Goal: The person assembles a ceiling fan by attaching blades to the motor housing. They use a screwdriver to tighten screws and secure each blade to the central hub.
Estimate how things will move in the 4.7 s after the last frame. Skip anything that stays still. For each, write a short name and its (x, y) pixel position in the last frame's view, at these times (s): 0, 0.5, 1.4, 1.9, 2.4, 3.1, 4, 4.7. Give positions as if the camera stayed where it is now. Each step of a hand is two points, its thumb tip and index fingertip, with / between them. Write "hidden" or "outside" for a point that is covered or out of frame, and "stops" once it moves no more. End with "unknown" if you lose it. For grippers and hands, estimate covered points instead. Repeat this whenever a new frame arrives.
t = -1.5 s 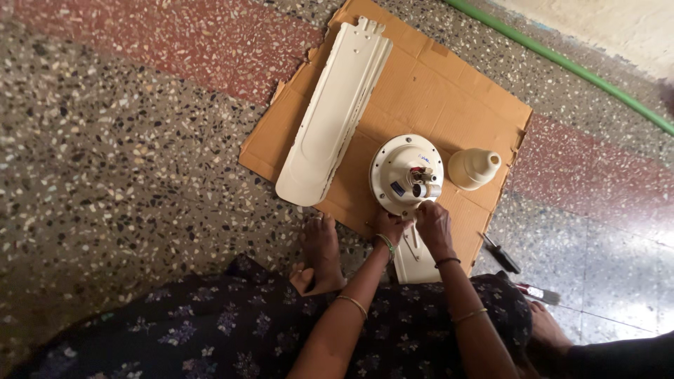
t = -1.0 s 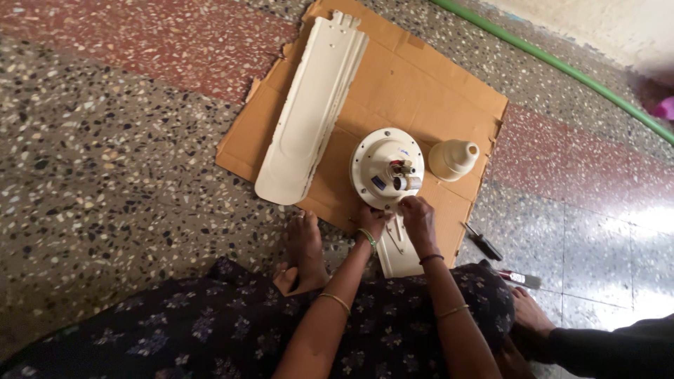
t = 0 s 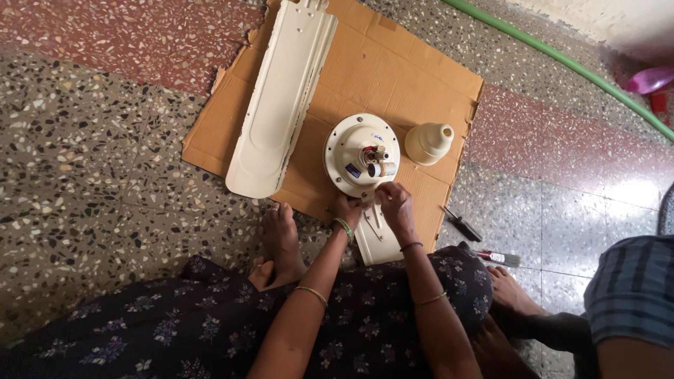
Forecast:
black-handled screwdriver: (463, 225) (463, 225) (460, 216) (422, 200) (412, 192) (408, 193) (405, 190) (402, 191)
right hand: (381, 190)/(380, 188) (420, 191)/(420, 185) (456, 221)/(465, 213) (417, 204)/(429, 194) (408, 195)/(419, 182) (404, 196)/(415, 181) (392, 190)/(411, 186) (399, 194)/(409, 184)

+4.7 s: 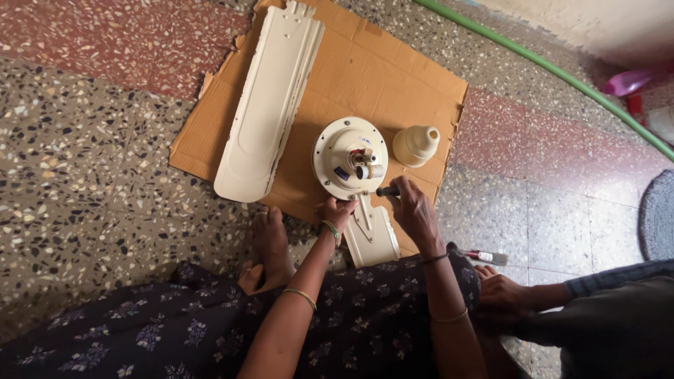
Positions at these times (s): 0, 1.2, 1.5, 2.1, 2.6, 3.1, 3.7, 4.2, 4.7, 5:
right hand: (385, 195)/(395, 185) (383, 188)/(401, 193) (382, 198)/(390, 190) (384, 194)/(392, 186) (393, 196)/(392, 181) (387, 181)/(403, 190) (389, 194)/(389, 183) (383, 189)/(393, 195) (386, 204)/(387, 187) (376, 196)/(392, 202)

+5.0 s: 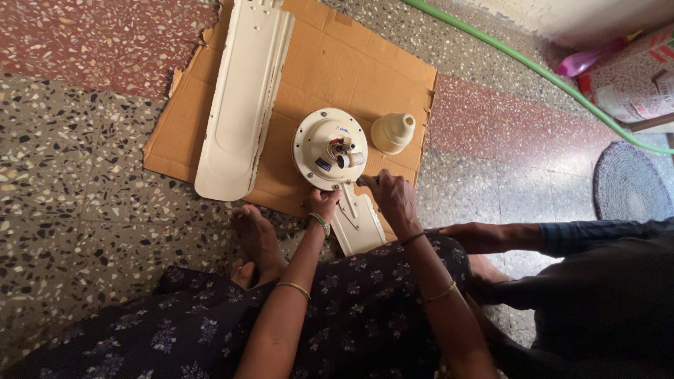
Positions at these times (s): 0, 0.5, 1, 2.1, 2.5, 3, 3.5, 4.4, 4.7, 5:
right hand: (365, 182)/(381, 186) (365, 183)/(378, 184) (365, 183)/(375, 181) (374, 186)/(372, 174) (372, 181)/(374, 172) (358, 172)/(369, 173) (359, 177)/(367, 180) (359, 189)/(359, 180) (355, 187)/(358, 180) (347, 178)/(364, 187)

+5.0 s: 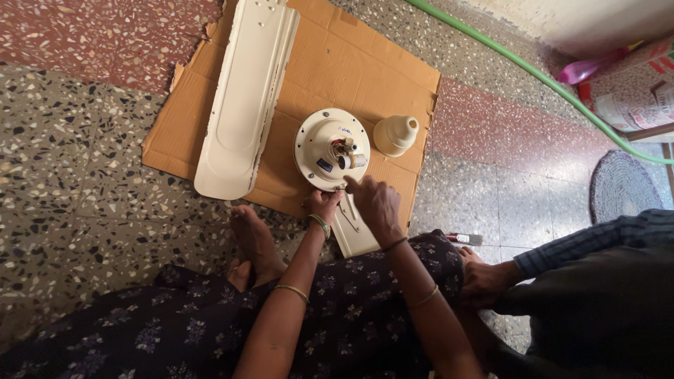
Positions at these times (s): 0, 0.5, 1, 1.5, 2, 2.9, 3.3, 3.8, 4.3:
black-handled screwdriver: (350, 188) (348, 188) (353, 184) (350, 187) (355, 187) (356, 187) (352, 185) (359, 193) (373, 179)
right hand: (346, 183)/(363, 192) (346, 186)/(364, 190) (353, 189)/(361, 180) (356, 192)/(360, 183) (361, 192)/(362, 178) (359, 192)/(362, 176) (361, 193)/(362, 184) (368, 190)/(370, 190) (377, 183)/(381, 173)

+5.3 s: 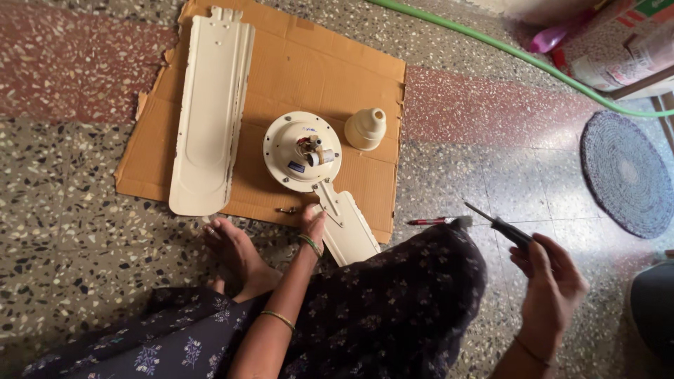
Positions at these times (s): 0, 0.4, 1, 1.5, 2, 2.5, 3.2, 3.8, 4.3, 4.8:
black-handled screwdriver: (508, 231) (555, 255) (563, 316) (567, 333) (480, 230) (373, 167) (362, 161) stops
cream fan blade: (349, 232) (362, 238) (393, 233) (416, 224) (421, 217) stops
round cream fan motor housing: (302, 152) (306, 150) (311, 135) (293, 141) (297, 151) (297, 154) (305, 153) stops
left hand: (326, 212)/(321, 202) (325, 210)/(321, 201) (327, 209)/(330, 210) (339, 204)/(353, 205) (338, 208)/(342, 220) (300, 190)/(307, 198) (297, 188)/(304, 193) stops
right hand: (535, 243)/(538, 233) (585, 275)/(585, 267) (592, 324)/(576, 313) (591, 341)/(579, 354) (498, 241)/(492, 234) (372, 171)/(378, 160) (361, 163)/(366, 152) (356, 154)/(376, 162) (356, 161)/(363, 155) (354, 167)/(357, 147)

